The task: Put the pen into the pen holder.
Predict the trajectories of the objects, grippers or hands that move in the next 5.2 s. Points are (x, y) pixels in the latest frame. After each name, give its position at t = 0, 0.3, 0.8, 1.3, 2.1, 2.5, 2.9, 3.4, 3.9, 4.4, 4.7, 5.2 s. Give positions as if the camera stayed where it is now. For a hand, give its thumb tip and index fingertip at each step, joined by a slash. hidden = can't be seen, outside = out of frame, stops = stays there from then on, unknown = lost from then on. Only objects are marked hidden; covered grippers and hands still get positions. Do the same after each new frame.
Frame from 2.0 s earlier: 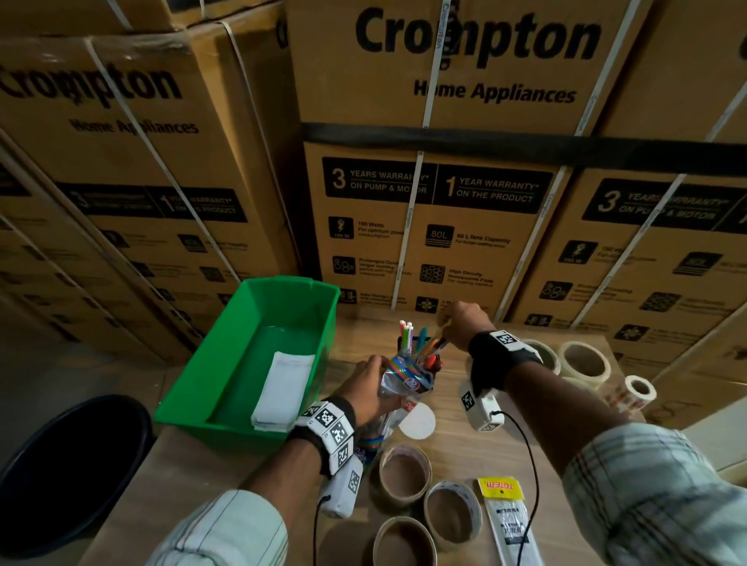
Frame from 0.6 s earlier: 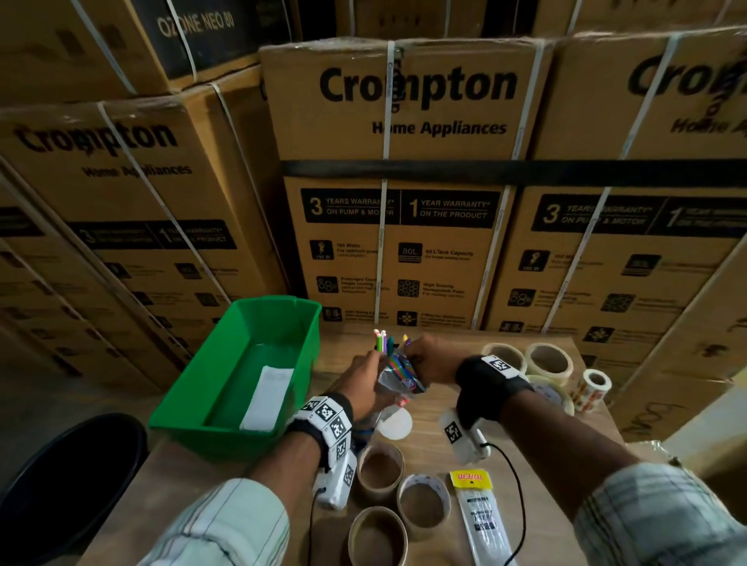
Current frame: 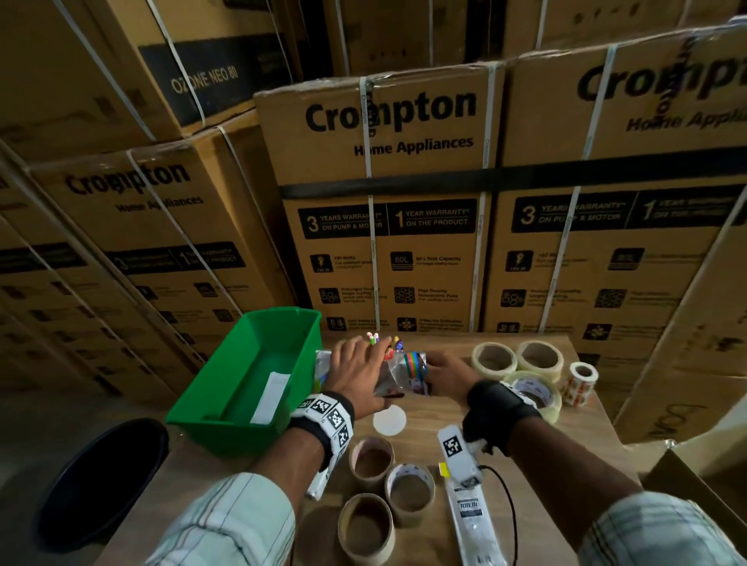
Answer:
clear printed pen packaging bag: (376, 371) (385, 382) (369, 385) (348, 373) (357, 410) (356, 420) (364, 384) (347, 378) (342, 417) (331, 427) (326, 442) (323, 470)
dark slim pen: hidden hidden hidden hidden (383, 333) (386, 349) hidden hidden hidden hidden hidden hidden
bunch of blue pens: hidden hidden hidden hidden hidden hidden hidden hidden (392, 382) (386, 365) (381, 357) (391, 344)
left hand: (390, 398)/(386, 335) (377, 391)/(400, 343) (366, 392)/(390, 345) (348, 383)/(360, 342) (351, 423)/(341, 390) (355, 429)/(346, 399) (364, 393)/(367, 355) (342, 377)/(376, 342) (340, 434)/(328, 399) (329, 456)/(310, 413) (327, 470)/(311, 432) (328, 444)/(320, 423)
right hand: (413, 370)/(404, 373) (421, 398)/(410, 395) (405, 405)/(398, 403) (386, 395)/(381, 388) (399, 312)/(393, 313) (399, 338)/(398, 333) (405, 389)/(398, 389) (393, 397)/(382, 398) (411, 374)/(407, 372) (407, 348)/(403, 348) (399, 346)/(394, 345) (404, 335)/(400, 333)

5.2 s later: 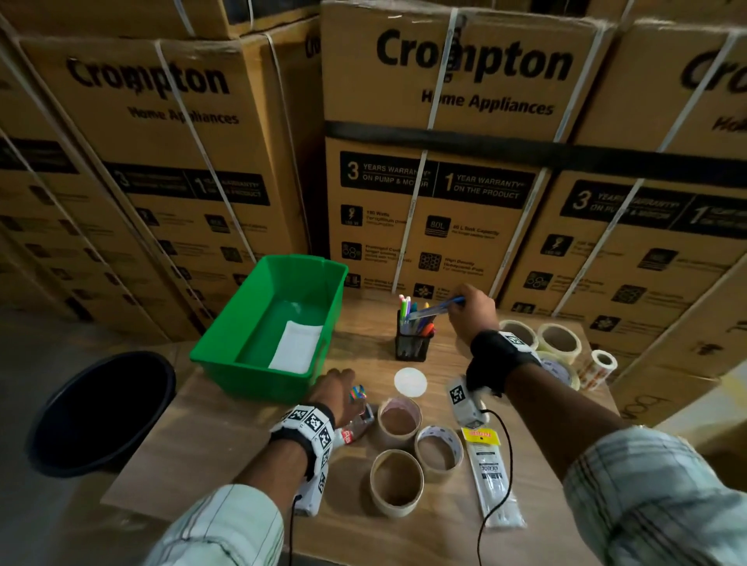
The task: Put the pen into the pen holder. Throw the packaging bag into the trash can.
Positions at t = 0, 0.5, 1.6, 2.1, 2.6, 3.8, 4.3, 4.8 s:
clear printed pen packaging bag: (354, 422) (363, 410) (351, 423) (350, 428) (329, 476) (422, 493) (442, 501) (368, 479)
narrow plastic packet with yellow header: (493, 477) (493, 477) (493, 477) (493, 477) hidden (490, 478) (478, 468) (433, 418)
left hand: (361, 399)/(350, 377) (386, 370)/(381, 353) (343, 411)/(347, 393) (355, 385)/(357, 379) (332, 491)/(316, 432) (409, 451)/(404, 453) (422, 488)/(417, 480) (347, 480)/(338, 470)
right hand: (455, 303)/(450, 300) (434, 306)/(428, 301) (398, 388)/(390, 382) (384, 400)/(376, 393) (366, 426)/(367, 439) (492, 458)/(490, 450) (504, 487)/(507, 460) (451, 431)/(455, 434)

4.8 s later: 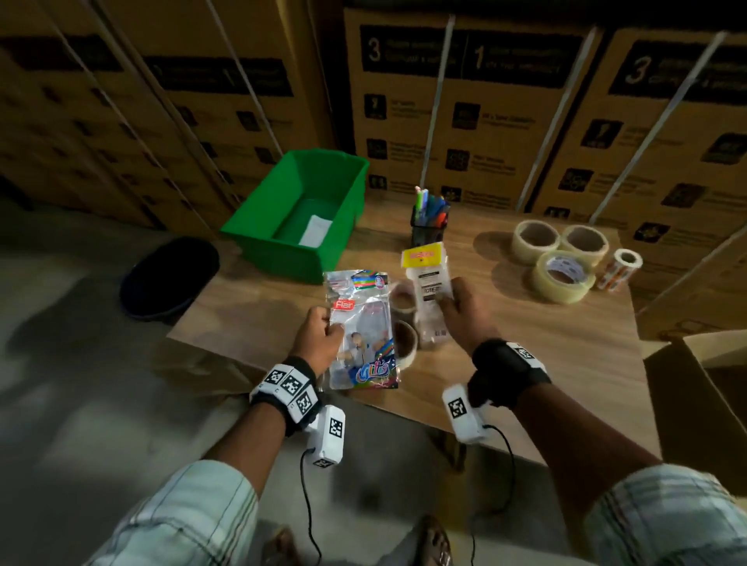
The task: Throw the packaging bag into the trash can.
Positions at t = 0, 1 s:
clear printed pen packaging bag: (361, 329) (124, 285)
narrow plastic packet with yellow header: (428, 292) (161, 261)
left hand: (342, 327)/(335, 320) (71, 306)/(73, 298)
right hand: (438, 297)/(443, 301) (130, 262)/(139, 261)

